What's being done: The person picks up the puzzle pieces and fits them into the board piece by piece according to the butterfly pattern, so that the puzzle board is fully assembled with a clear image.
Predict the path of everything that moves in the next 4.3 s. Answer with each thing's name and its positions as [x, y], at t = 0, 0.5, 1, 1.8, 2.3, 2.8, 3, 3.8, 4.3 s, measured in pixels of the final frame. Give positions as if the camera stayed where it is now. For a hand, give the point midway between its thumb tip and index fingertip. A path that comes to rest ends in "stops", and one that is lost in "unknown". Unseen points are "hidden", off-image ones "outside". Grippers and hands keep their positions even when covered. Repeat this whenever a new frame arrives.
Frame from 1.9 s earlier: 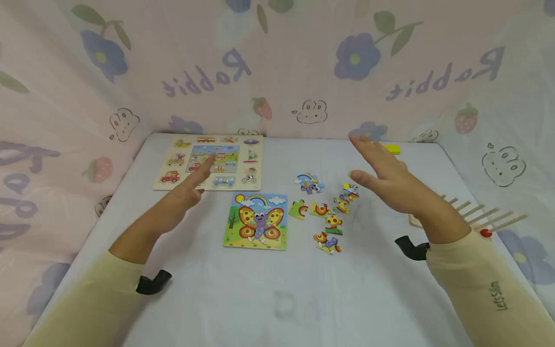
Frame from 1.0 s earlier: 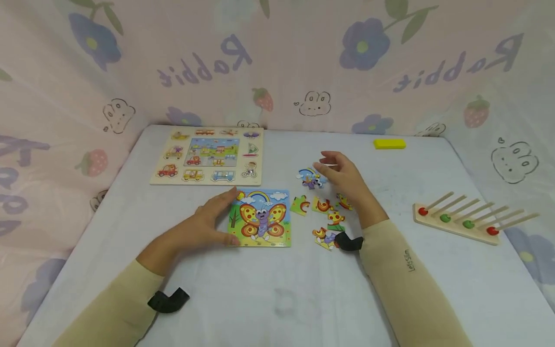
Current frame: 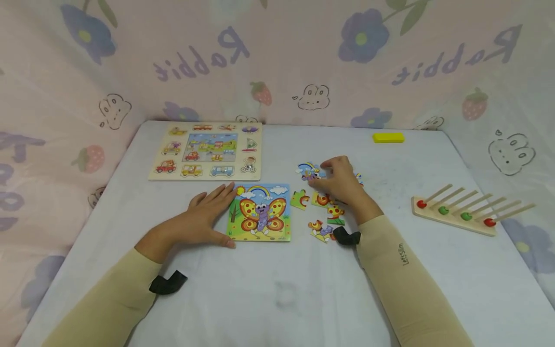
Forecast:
butterfly puzzle board: [259, 213] [259, 213] [259, 213] [259, 213] [258, 206] [253, 200] [254, 202] stops
butterfly face puzzle piece: [313, 175] [315, 175] [319, 174] [302, 199] [301, 200] [293, 202] [295, 198] hidden hidden
right hand: [318, 173] [310, 169] [315, 174] [294, 196] [292, 195] [280, 191] [281, 189] [289, 222] [278, 226]

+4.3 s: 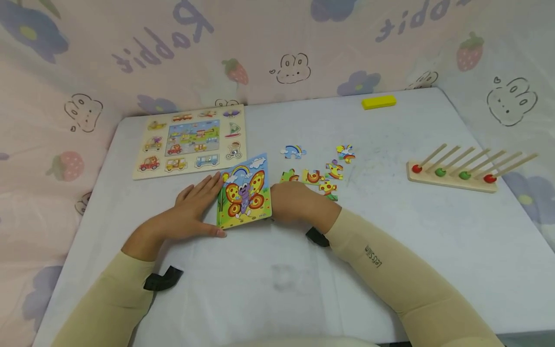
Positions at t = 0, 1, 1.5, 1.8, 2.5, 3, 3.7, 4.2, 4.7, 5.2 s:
butterfly face puzzle piece: hidden hidden hidden hidden [293, 150] [278, 155] [252, 195] [250, 199] stops
right hand: [268, 212] [296, 175] [299, 173] [300, 164] [294, 144] [279, 150] [249, 184] [254, 204] [251, 211] [269, 154]

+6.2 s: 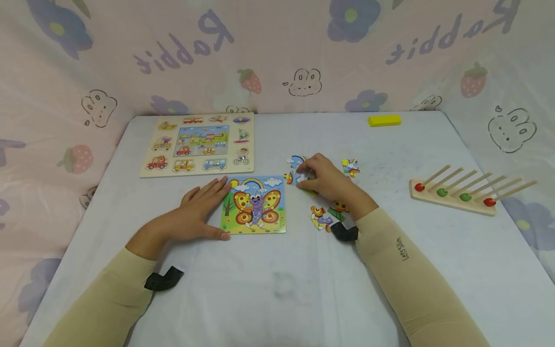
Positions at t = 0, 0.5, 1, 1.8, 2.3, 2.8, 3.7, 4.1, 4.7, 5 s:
cloud and wingtip puzzle piece: [295, 178] [293, 178] [287, 163] [275, 187] stops
blue rainbow puzzle piece: [297, 161] [297, 161] [297, 161] [297, 161] [297, 161] [297, 161] [286, 160] [254, 178] [252, 186] [252, 184]
right hand: [299, 179] [297, 178] [293, 162] [277, 187] [271, 204] [274, 191] [295, 160] [263, 173] [260, 187] [263, 196]

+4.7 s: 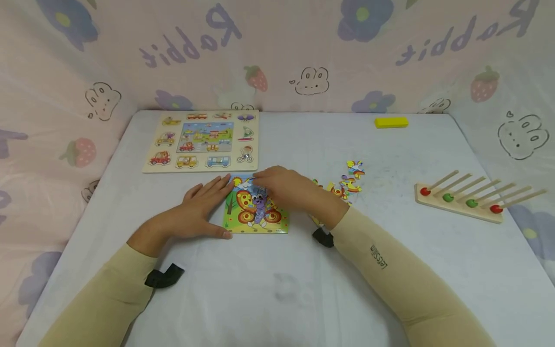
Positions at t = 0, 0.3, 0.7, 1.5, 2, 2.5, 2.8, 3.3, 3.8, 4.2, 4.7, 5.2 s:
right hand: [264, 186] [267, 195] [262, 194] [263, 203] [261, 205] [261, 229] [257, 223] [268, 205] [266, 207] [264, 210] [261, 212] [266, 205]

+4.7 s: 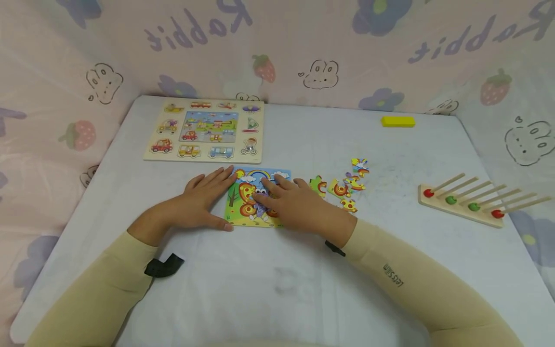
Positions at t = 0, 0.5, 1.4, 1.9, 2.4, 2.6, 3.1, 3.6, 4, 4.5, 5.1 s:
butterfly face puzzle piece: [260, 197] [260, 201] [255, 208] [254, 207] [254, 207] [254, 207] [254, 207] [254, 207] [254, 207] [256, 205] [259, 194]
right hand: [264, 206] [269, 200] [260, 199] [262, 199] [264, 197] [264, 195] [269, 183] [268, 193] [260, 202] [256, 207] [257, 195]

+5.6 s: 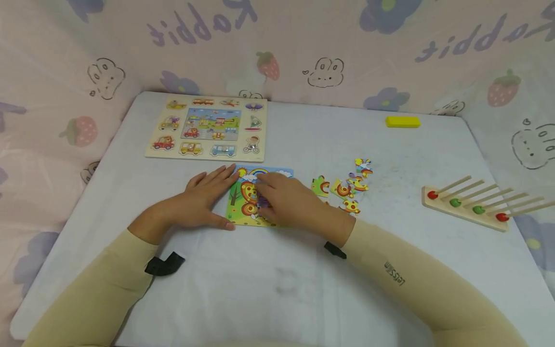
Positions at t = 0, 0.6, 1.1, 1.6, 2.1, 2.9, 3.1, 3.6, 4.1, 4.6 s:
yellow sun puzzle piece: [363, 166] [363, 166] [363, 166] [363, 166] [364, 166] [360, 164] [351, 162] [303, 180] [260, 180] [249, 176]
butterfly wing puzzle piece: [357, 182] [357, 182] [357, 182] [357, 182] [357, 182] [353, 183] [345, 180] stops
right hand: [259, 199] [260, 213] [279, 188] [368, 140] [366, 157] [362, 162] [353, 158] [308, 176] [268, 176] [256, 169]

